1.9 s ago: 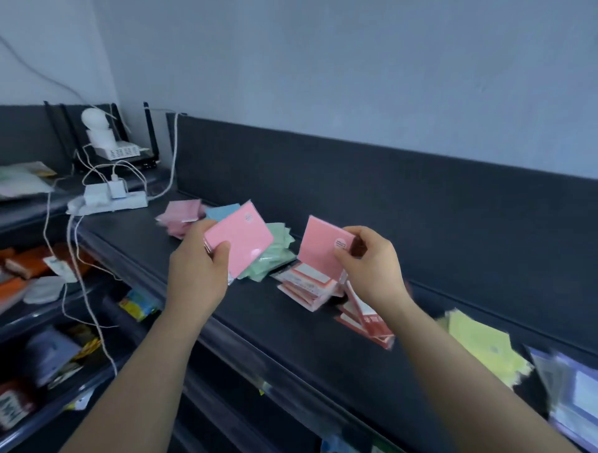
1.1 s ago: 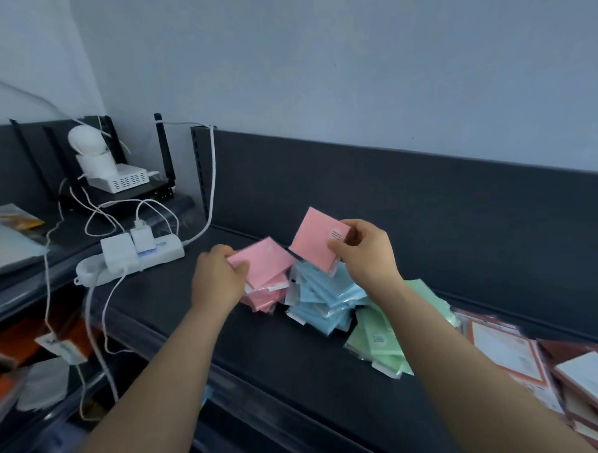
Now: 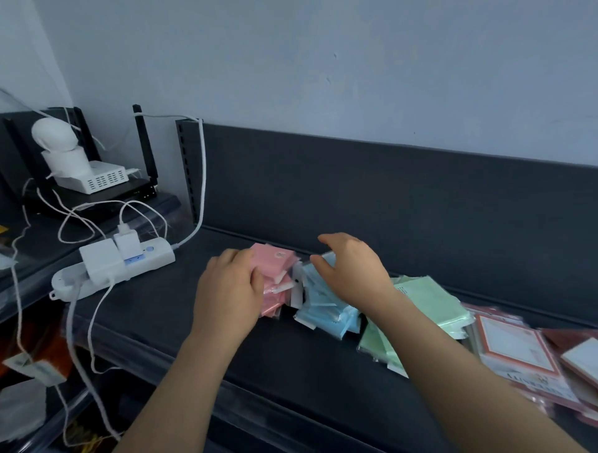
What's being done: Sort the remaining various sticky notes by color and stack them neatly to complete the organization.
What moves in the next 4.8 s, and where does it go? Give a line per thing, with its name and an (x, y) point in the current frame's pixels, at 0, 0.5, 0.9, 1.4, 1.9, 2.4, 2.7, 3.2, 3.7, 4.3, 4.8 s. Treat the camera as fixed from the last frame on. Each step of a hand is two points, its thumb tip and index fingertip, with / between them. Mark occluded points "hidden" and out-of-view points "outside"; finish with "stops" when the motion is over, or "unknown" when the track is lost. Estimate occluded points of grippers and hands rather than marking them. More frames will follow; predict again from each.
left hand: (254, 270)/(252, 253) (424, 310)/(415, 291) outside outside outside outside outside outside outside outside outside
right hand: (315, 254)/(321, 238) (490, 325)/(493, 289) outside outside outside unknown

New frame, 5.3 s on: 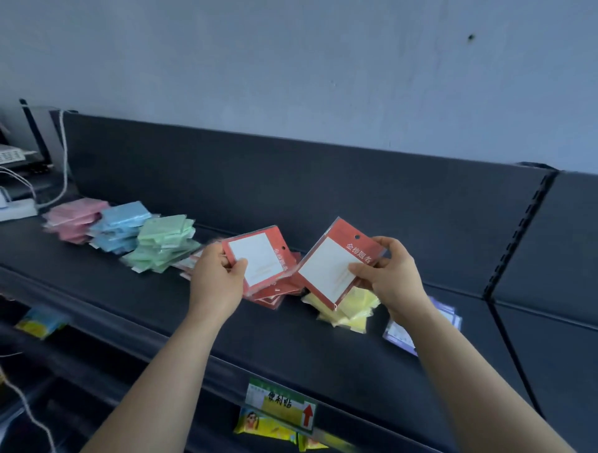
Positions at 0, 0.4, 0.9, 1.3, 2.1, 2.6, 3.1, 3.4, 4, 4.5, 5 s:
light red and white memo pack: (259, 259) (243, 241) (260, 263) (253, 271) hidden hidden hidden hidden hidden hidden hidden
red and white memo pack: (337, 262) (354, 242) (326, 246) (289, 256) (270, 264) stops
left hand: (241, 258)/(234, 251) (228, 248)/(215, 243) (243, 263)/(234, 258) (230, 255)/(231, 258) (285, 278)/(289, 273) (451, 342)/(450, 339) outside outside outside outside outside
right hand: (351, 267)/(366, 244) (369, 240)/(384, 225) (342, 247)/(356, 229) (303, 251)/(315, 242) (349, 286)/(360, 270) (562, 369)/(563, 343) outside outside outside outside outside

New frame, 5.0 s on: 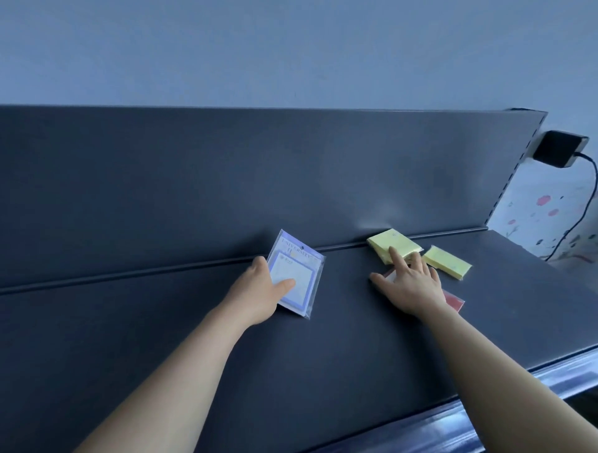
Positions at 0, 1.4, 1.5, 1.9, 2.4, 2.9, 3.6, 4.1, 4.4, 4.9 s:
purple and white memo pack: (294, 273) (174, 305) (150, 310) (50, 333) stops
red and white memo pack: (439, 295) (275, 347) (251, 355) (219, 361) stops
square yellow sticky note pack: (393, 243) (243, 269) (217, 275) (146, 294) (137, 300) (62, 298) outside hidden hidden outside
small yellow sticky note pack: (447, 262) (290, 270) (264, 274) (191, 293) (202, 288) (149, 280) outside outside outside outside
left hand: (291, 274)/(268, 280) (155, 308)/(133, 311) (125, 314)/(100, 312) (126, 292)/(114, 261) (128, 317)/(112, 300) (39, 313)/(26, 282) outside unknown
right hand: (372, 273)/(390, 248) (263, 287)/(263, 263) (240, 290)/(235, 268) (199, 295)/(192, 264) (200, 311)/(217, 276) (157, 305)/(161, 258) outside outside outside outside

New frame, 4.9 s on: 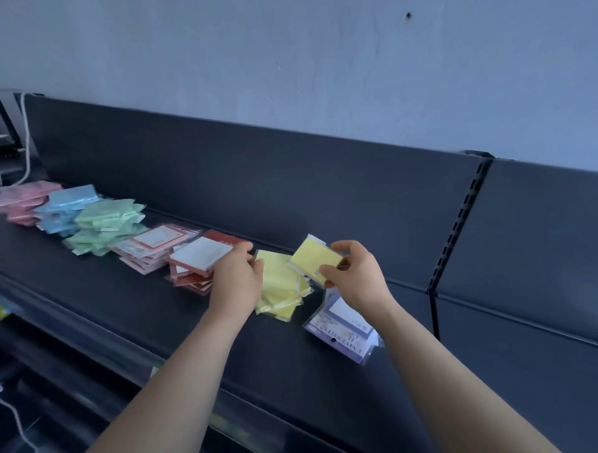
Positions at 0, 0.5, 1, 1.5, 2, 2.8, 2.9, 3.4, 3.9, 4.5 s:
red and white memo pack: outside outside outside outside outside outside outside outside (454, 332) (363, 284)
square yellow sticky note pack: (278, 272) (266, 284) hidden hidden hidden hidden hidden hidden hidden hidden
small yellow sticky note pack: (315, 259) (282, 266) (282, 266) (282, 266) (282, 266) (282, 266) (282, 266) (282, 266) (282, 266) hidden
square yellow sticky note pack: outside outside outside outside outside outside outside (588, 378) (345, 315) (277, 258)
left hand: (255, 258)/(249, 244) (249, 266)/(250, 267) (360, 325)/(358, 323) outside outside outside outside outside/(565, 349) (336, 317)/(326, 305) (267, 246)/(261, 253)
right hand: (324, 267)/(330, 247) (296, 265)/(300, 271) (438, 338)/(450, 313) outside outside outside outside outside (488, 318)/(468, 298) (391, 274)/(381, 256)

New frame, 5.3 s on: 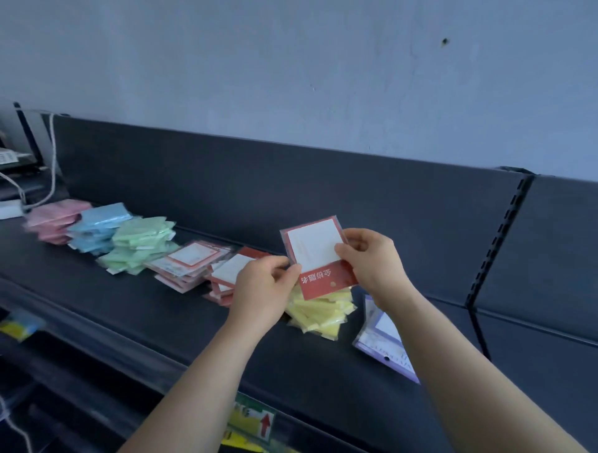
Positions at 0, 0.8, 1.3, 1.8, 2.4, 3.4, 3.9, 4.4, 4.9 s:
purple and white memo pack: outside outside outside outside outside (441, 337) (372, 322) (372, 322) hidden
red and white memo pack: (318, 256) (246, 268) (245, 263) stops
left hand: (296, 262)/(298, 268) (213, 253)/(218, 252) (279, 280)/(283, 274) (506, 357)/(498, 338) outside/(569, 373) (384, 322)/(381, 308) (302, 302)/(305, 290) (192, 298)/(193, 283) (78, 261)/(82, 251)
right hand: (342, 245)/(337, 237) (263, 258)/(268, 265) (339, 290)/(349, 285) outside outside (440, 338)/(455, 344) (378, 306)/(384, 286) (261, 290)/(262, 287) (157, 250)/(164, 234)

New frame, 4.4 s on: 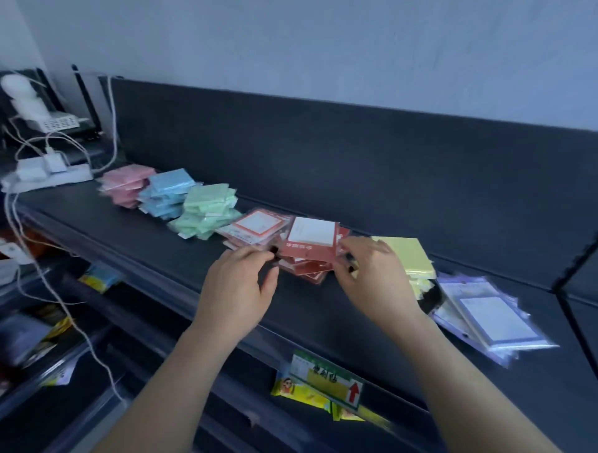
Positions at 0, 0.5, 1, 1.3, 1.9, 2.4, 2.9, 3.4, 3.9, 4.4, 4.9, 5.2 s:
rectangular pink sticky note pack: hidden hidden hidden hidden hidden hidden (115, 176) (111, 182) (108, 188) (109, 188) (111, 179) (121, 165)
square pink sticky note pack: (128, 175) (128, 175) (128, 175) (128, 175) (128, 175) (126, 169) (107, 176) (105, 189) (103, 195) (95, 196) (101, 206) (100, 208)
left hand: (274, 267)/(272, 253) (161, 226)/(162, 216) (120, 194)/(120, 186) (127, 203)/(122, 168) (123, 184)/(128, 160) (115, 166)/(118, 169) (96, 183)/(103, 179) (94, 186)/(97, 179) (93, 195)/(96, 178) (88, 185)/(93, 178) (95, 186)/(102, 186) (110, 166)/(119, 168)
right hand: (341, 263)/(341, 260) (231, 218)/(235, 202) (166, 195)/(180, 183) (144, 196)/(165, 166) (133, 195)/(153, 164) (124, 182)/(130, 175) (116, 185)/(124, 182) (116, 181)/(113, 185) (117, 183)/(112, 190) (118, 181)/(116, 187) (120, 184)/(117, 174) (129, 170)/(127, 159)

